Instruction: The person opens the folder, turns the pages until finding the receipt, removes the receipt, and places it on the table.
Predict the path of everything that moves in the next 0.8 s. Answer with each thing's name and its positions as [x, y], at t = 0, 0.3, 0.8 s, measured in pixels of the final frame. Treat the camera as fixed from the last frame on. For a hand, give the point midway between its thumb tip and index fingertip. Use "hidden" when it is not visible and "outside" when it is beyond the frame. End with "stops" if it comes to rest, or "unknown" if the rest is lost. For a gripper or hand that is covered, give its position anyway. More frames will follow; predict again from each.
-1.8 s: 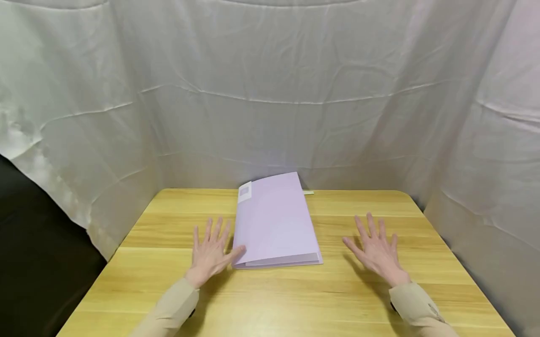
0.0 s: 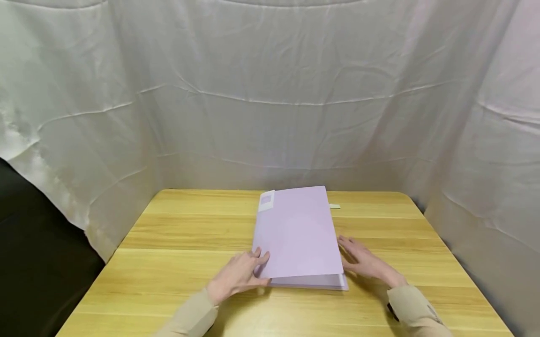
left hand: [271, 266] [273, 266] [275, 255]

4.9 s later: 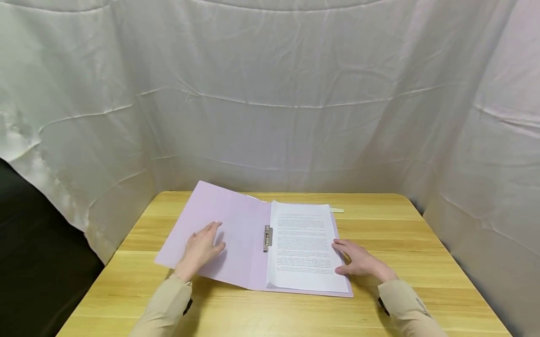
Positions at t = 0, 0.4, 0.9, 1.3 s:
left hand: [223, 233] [240, 239] [253, 234] [258, 237]
right hand: [335, 258] [331, 256] [325, 252] [326, 250]

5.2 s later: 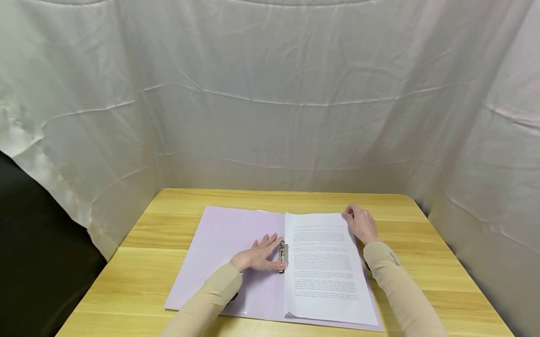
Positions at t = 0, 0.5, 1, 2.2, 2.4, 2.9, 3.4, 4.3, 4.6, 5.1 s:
white sheet full of text: [325, 263] [324, 263] [323, 263] [321, 259] [320, 256] [313, 255] [301, 256] [286, 252] [279, 251] [273, 252]
right hand: [347, 213] [341, 215] [337, 222] [338, 230] [340, 227] [337, 222] [324, 219] [310, 224] [310, 225] [318, 224]

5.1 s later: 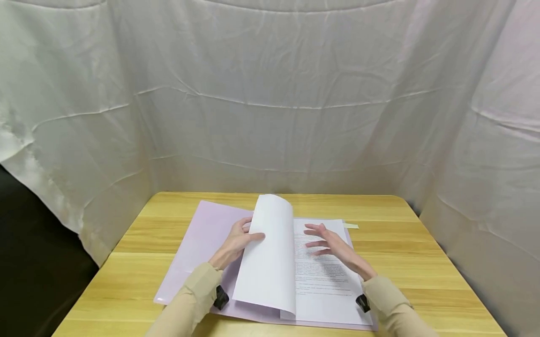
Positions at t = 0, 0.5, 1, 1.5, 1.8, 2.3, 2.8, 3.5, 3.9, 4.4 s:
white sheet full of text: [268, 254] [261, 259] [256, 263] stops
left hand: [263, 228] [251, 232] [240, 236] [239, 233] [240, 236] stops
right hand: [313, 225] [325, 222] [329, 222] [333, 224] [333, 223] [334, 219] stops

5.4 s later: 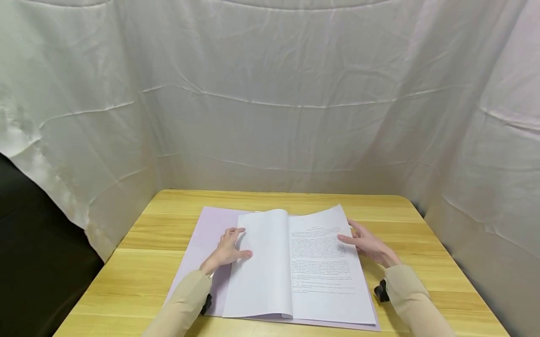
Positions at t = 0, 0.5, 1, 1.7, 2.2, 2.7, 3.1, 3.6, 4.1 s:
white sheet with printed paragraphs: [325, 263] [325, 261] [324, 258] [316, 257] [299, 256] [287, 254] [278, 253] [269, 253] hidden
left hand: [249, 240] [251, 244] [252, 245] [265, 240] [277, 232] [278, 222] [268, 218] [260, 225] unknown
right hand: [341, 228] [342, 234] [346, 225] [336, 222] [320, 222] [308, 225] [302, 229] [300, 230] unknown

